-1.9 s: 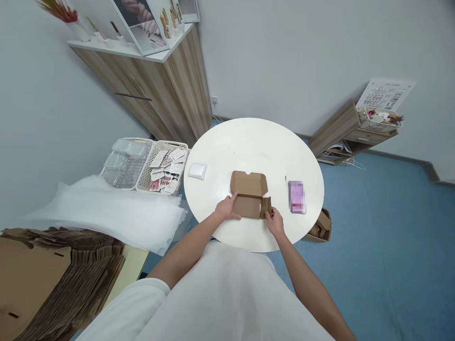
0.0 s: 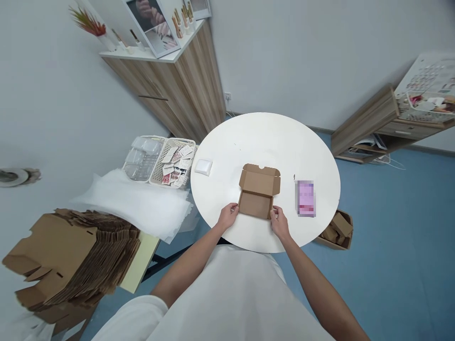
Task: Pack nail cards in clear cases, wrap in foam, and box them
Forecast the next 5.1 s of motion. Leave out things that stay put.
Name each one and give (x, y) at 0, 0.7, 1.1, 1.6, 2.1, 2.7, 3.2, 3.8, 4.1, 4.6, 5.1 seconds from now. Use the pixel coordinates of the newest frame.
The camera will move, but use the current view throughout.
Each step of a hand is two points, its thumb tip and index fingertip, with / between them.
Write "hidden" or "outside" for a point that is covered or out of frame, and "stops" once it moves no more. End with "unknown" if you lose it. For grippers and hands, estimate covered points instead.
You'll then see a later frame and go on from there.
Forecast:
white foam-wrapped packet: (203, 167) (198, 165) (195, 162) (203, 173) (249, 203) (252, 208) (244, 199) (244, 199) (244, 199) hidden hidden
left hand: (238, 209)/(239, 207) (201, 173)/(196, 166) (199, 170)/(200, 168) (211, 181)/(212, 177) (249, 206)/(250, 200) (249, 214)/(251, 206) (231, 173)/(234, 176) (229, 167)/(243, 171) (226, 171)/(243, 178) (241, 194)/(242, 195) (241, 202)/(236, 194)
right hand: (273, 212)/(274, 208) (212, 178)/(215, 175) (205, 173)/(208, 169) (224, 184)/(226, 182) (264, 210)/(262, 205) (262, 214)/(259, 208) (287, 183)/(283, 182) (293, 178)/(277, 175) (296, 187)/(276, 185) (274, 204)/(272, 203) (269, 211)/(273, 208)

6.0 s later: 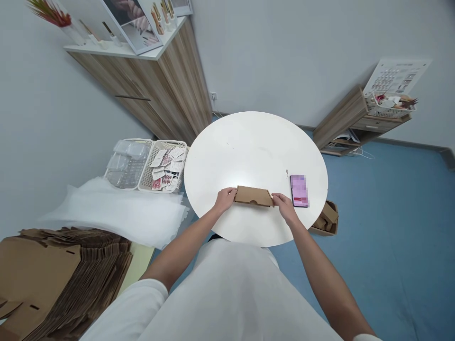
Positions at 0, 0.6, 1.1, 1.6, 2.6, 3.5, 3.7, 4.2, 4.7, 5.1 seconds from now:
brown cardboard mailer box: (253, 197) (253, 191) (253, 191) (254, 193) (251, 203) (252, 207) (255, 209) (295, 221) (331, 223) (330, 212)
left hand: (234, 192)/(239, 191) (236, 189)/(240, 182) (236, 189)/(239, 184) (236, 191)/(239, 184) (237, 215)/(240, 202) (239, 214)/(236, 205) (242, 215)/(240, 204) (309, 226)/(308, 208) (371, 228)/(364, 212) (340, 230)/(335, 220)
right hand: (274, 197)/(271, 196) (274, 189)/(271, 187) (273, 189)/(270, 187) (272, 192)/(271, 190) (266, 217)/(266, 210) (264, 219)/(266, 212) (268, 223)/(271, 215) (342, 241)/(340, 238) (390, 247)/(392, 245) (362, 247)/(360, 241)

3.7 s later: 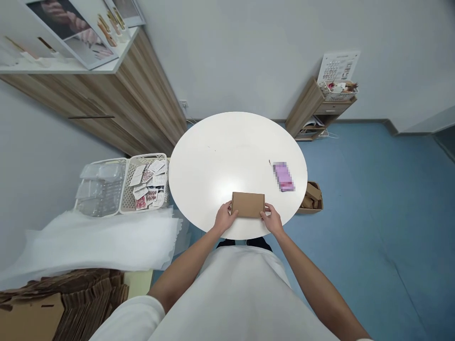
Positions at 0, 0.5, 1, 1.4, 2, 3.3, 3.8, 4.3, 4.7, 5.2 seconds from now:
brown cardboard mailer box: (248, 205) (285, 206) (315, 200) (314, 190) (314, 190) hidden hidden hidden hidden hidden
card of dark red press-on nails: hidden hidden hidden hidden hidden (146, 197) (141, 194) (143, 195) (178, 196) (239, 210)
left hand: (237, 211)/(233, 201) (298, 204)/(294, 189) (347, 194)/(339, 182) (323, 201)/(318, 194) (236, 215)/(230, 205) (143, 199)/(142, 197) (144, 197)/(145, 194) (146, 204)/(142, 196) (173, 205)/(176, 198) (231, 206)/(233, 204)
right hand: (263, 212)/(264, 204) (327, 210)/(325, 208) (364, 205)/(365, 203) (344, 211)/(341, 207) (260, 204)/(258, 198) (153, 198)/(153, 195) (147, 196)/(147, 191) (153, 195)/(151, 191) (188, 198)/(186, 196) (247, 207)/(245, 205)

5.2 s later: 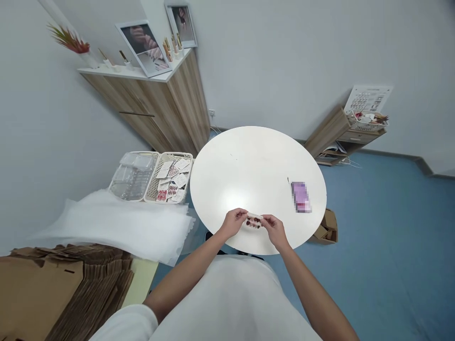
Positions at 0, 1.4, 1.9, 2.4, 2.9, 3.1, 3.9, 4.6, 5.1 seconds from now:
card of dark red press-on nails: (254, 222) (260, 215) (226, 206) (206, 195) (206, 195) (206, 195) (203, 188) stops
left hand: (247, 216)/(249, 214) (257, 225)/(251, 204) (222, 216)/(221, 199) (202, 203)/(200, 190) (201, 205)/(201, 191) (202, 205)/(201, 191) (203, 203)/(197, 190) (203, 199)/(197, 187) (205, 205)/(200, 192)
right hand: (263, 220)/(260, 218) (264, 225)/(266, 206) (235, 214)/(232, 197) (212, 200)/(211, 187) (213, 202)/(211, 190) (213, 202)/(212, 189) (205, 196)/(211, 187) (203, 192)/(209, 184) (210, 198)/(214, 192)

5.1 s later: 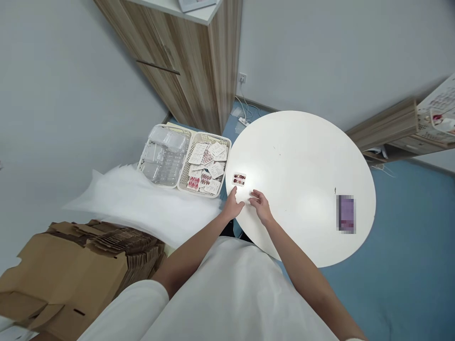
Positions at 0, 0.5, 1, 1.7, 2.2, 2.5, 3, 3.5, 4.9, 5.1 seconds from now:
clear hinged plastic case: hidden hidden hidden hidden hidden hidden hidden (152, 156) (298, 253) (308, 253)
left hand: (242, 203)/(236, 187) (244, 232)/(241, 222) (208, 242)/(204, 232) (182, 230)/(177, 219) unknown
right hand: (252, 200)/(253, 191) (261, 224)/(258, 219) (223, 234)/(221, 229) (190, 225)/(182, 212) (189, 228)/(183, 219) (186, 221)/(179, 216) (168, 184)/(164, 170) (156, 170)/(160, 153) (316, 250)/(310, 239) (316, 268)/(316, 252)

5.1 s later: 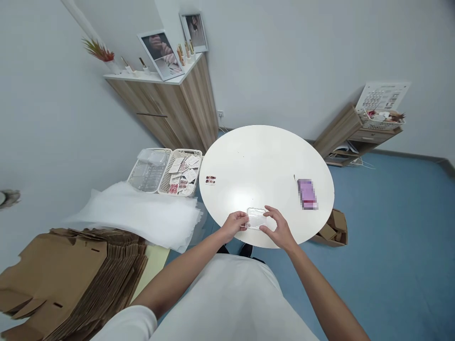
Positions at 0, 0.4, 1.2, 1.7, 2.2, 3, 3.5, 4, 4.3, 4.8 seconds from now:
clear hinged plastic case: (257, 219) (256, 216) (266, 209) (273, 210) (273, 210) (272, 206) (268, 206) stops
left hand: (251, 217)/(248, 220) (249, 220)/(249, 213) (264, 224)/(263, 197) (271, 222)/(268, 199) (273, 224)/(271, 200) (268, 215)/(265, 196) (266, 217)/(261, 206) (262, 216)/(259, 208) (262, 217)/(260, 209) (261, 220)/(261, 210)
right hand: (262, 227)/(263, 216) (257, 229)/(258, 218) (271, 222)/(271, 210) (277, 222)/(277, 206) (277, 222)/(272, 200) (279, 200)/(273, 198) (279, 209)/(277, 203) (274, 217)/(273, 209) (275, 216)/(271, 211) (276, 220)/(272, 210)

